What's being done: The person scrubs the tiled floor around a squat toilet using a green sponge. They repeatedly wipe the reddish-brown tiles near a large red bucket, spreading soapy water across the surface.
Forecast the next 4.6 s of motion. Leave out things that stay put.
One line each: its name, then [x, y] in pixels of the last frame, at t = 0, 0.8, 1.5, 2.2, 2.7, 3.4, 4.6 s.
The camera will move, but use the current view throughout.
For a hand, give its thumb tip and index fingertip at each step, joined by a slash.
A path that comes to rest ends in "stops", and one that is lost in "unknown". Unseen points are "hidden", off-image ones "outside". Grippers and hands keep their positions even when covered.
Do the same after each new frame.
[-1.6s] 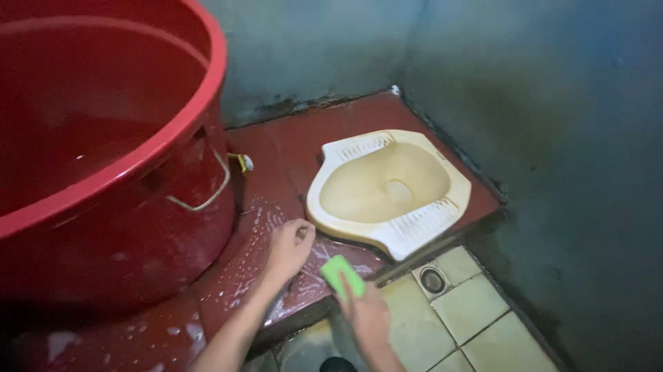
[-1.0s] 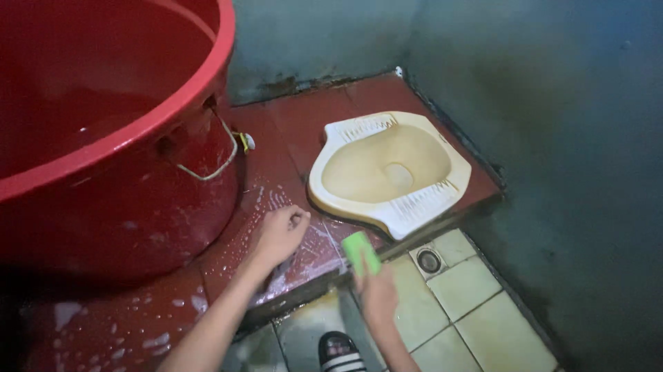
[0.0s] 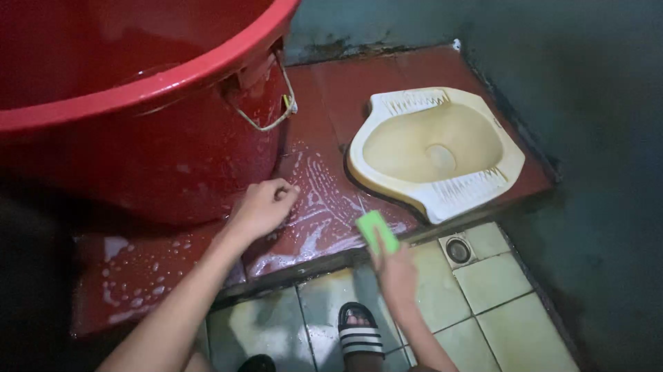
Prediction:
green scrubbing sponge: [378, 234] [355, 247] [398, 230] [325, 236] [398, 242] [368, 252] [382, 250]
left hand: [297, 190]/[295, 199] [290, 191]/[289, 200] [322, 203]/[310, 211] [317, 209]/[310, 216] [328, 216]/[317, 219] [341, 222]/[330, 226] [354, 226]/[343, 225]
right hand: [370, 252]/[377, 227] [353, 269]/[354, 241] [387, 248]/[398, 223] [329, 260]/[346, 251] [389, 257]/[398, 234] [360, 271]/[366, 246] [377, 252]/[403, 248]

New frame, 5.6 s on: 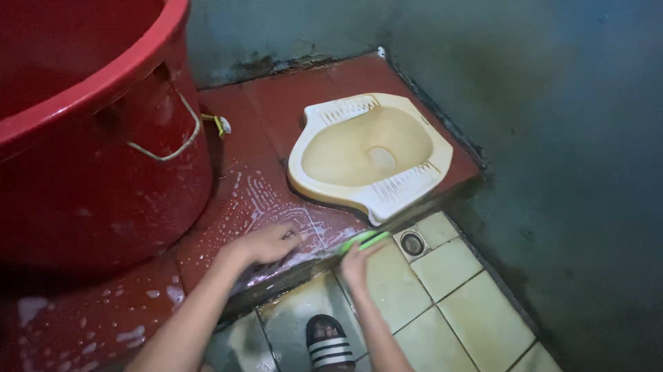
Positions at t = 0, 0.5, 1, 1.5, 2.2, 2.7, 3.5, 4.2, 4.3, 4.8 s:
green scrubbing sponge: [364, 243] [362, 245] [339, 252] [356, 249] [315, 241] [305, 222] [245, 215] [259, 268] [265, 235] [271, 220]
left hand: [304, 238]/[300, 240] [310, 237]/[302, 238] [306, 239]/[301, 242] [305, 237]/[300, 241] [287, 231]/[280, 231] [260, 239]/[255, 243] [170, 251]/[178, 252] [238, 245]/[234, 249] [241, 250]/[239, 251] [254, 226]/[248, 224]
right hand: [356, 241]/[387, 238] [351, 247]/[377, 246] [334, 258]/[356, 248] [342, 266]/[352, 257] [310, 263]/[312, 234] [307, 240]/[292, 215] [250, 241]/[244, 212] [267, 279]/[254, 260] [275, 260]/[272, 245] [275, 243]/[260, 218]

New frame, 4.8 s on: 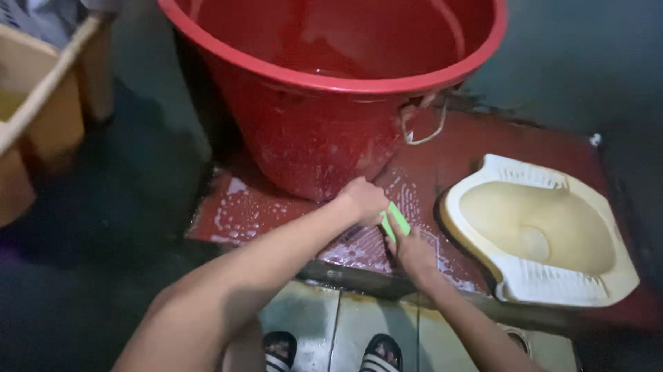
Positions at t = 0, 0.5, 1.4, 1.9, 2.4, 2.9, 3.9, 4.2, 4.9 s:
green scrubbing sponge: [395, 222] [389, 228] [376, 206] [374, 210] [356, 220] [357, 216] [351, 233] [377, 210] [347, 223]
left hand: [380, 219]/[375, 214] [372, 252]/[368, 252] [320, 223]/[319, 215] [324, 228]/[325, 221] [321, 220]/[319, 211] [324, 219]/[325, 207] [334, 229]/[339, 212] [331, 227]/[334, 211] [330, 223]/[332, 206]
right hand: [387, 242]/[386, 215] [400, 248]/[382, 222] [367, 222]/[362, 210] [368, 232]/[358, 216] [359, 240]/[348, 226] [362, 234]/[347, 221] [355, 249]/[353, 230] [373, 229]/[366, 217] [345, 237]/[351, 223]

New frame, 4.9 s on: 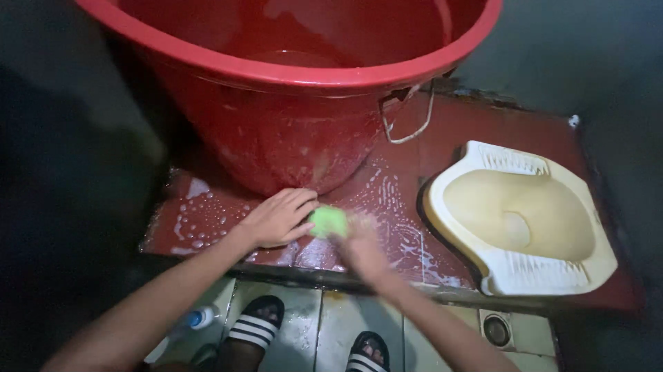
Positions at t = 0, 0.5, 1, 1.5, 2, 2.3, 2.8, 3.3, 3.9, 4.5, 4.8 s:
green scrubbing sponge: [333, 223] [357, 199] [372, 196] [364, 201] [361, 204] [343, 224] [338, 249] [340, 243] [342, 238] [332, 210] [353, 246]
left hand: [314, 227]/[317, 207] [315, 234]/[319, 214] [316, 237]/[319, 218] [315, 239]/[320, 219] [314, 239]/[317, 219] [318, 245]/[323, 225] [334, 270]/[349, 246] [336, 270]/[351, 240] [331, 263]/[352, 245] [328, 241]/[343, 216] [341, 268]/[362, 249]
right hand: [331, 238]/[337, 223] [356, 215]/[354, 199] [373, 216]/[364, 198] [366, 220]/[358, 200] [363, 224]/[355, 206] [339, 243]/[340, 232] [371, 232]/[362, 224] [384, 233]/[376, 233] [382, 235]/[377, 234] [388, 234]/[381, 230] [388, 232]/[384, 228]

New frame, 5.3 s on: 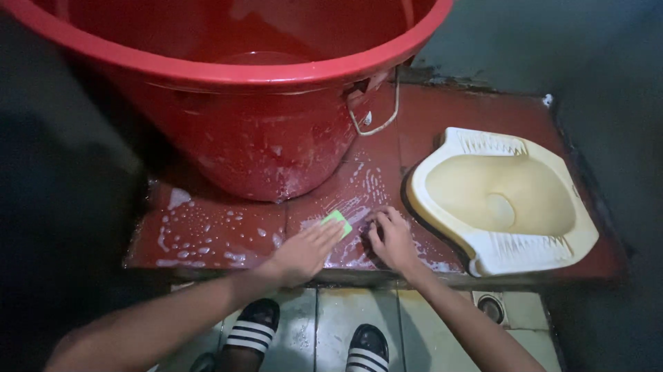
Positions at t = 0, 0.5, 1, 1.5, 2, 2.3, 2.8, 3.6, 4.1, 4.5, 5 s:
green scrubbing sponge: [329, 229] [330, 211] [315, 214] [320, 222] [326, 231] [315, 220] [320, 224] [327, 215] [320, 208] [336, 227] [330, 210]
left hand: [322, 259]/[342, 231] [327, 237]/[344, 214] [308, 239]/[326, 216] [313, 253]/[333, 228] [318, 263]/[338, 235] [312, 251]/[328, 227] [324, 253]/[336, 225] [325, 242]/[336, 223] [326, 240]/[335, 212] [337, 249]/[349, 234] [337, 241]/[344, 216]
right hand: [371, 226]/[368, 221] [368, 221]/[366, 216] [363, 221]/[363, 222] [363, 230]/[366, 232] [360, 247]/[362, 238] [362, 243]/[358, 226] [360, 241]/[360, 227] [363, 239]/[364, 229] [364, 237]/[364, 228] stops

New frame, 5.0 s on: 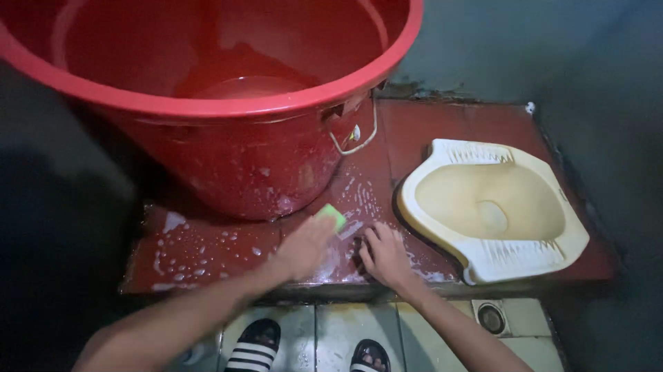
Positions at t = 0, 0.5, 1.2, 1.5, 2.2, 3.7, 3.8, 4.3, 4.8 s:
green scrubbing sponge: [325, 223] [330, 216] [340, 241] [328, 218] [337, 235] [335, 243] [327, 228] [323, 218] [314, 213]
left hand: [333, 254]/[339, 229] [339, 248]/[345, 221] [349, 273]/[353, 241] [339, 250]/[342, 218] [344, 265]/[346, 236] [339, 282]/[346, 245] [335, 268]/[339, 234] [330, 253]/[337, 221] [326, 252]/[328, 218]

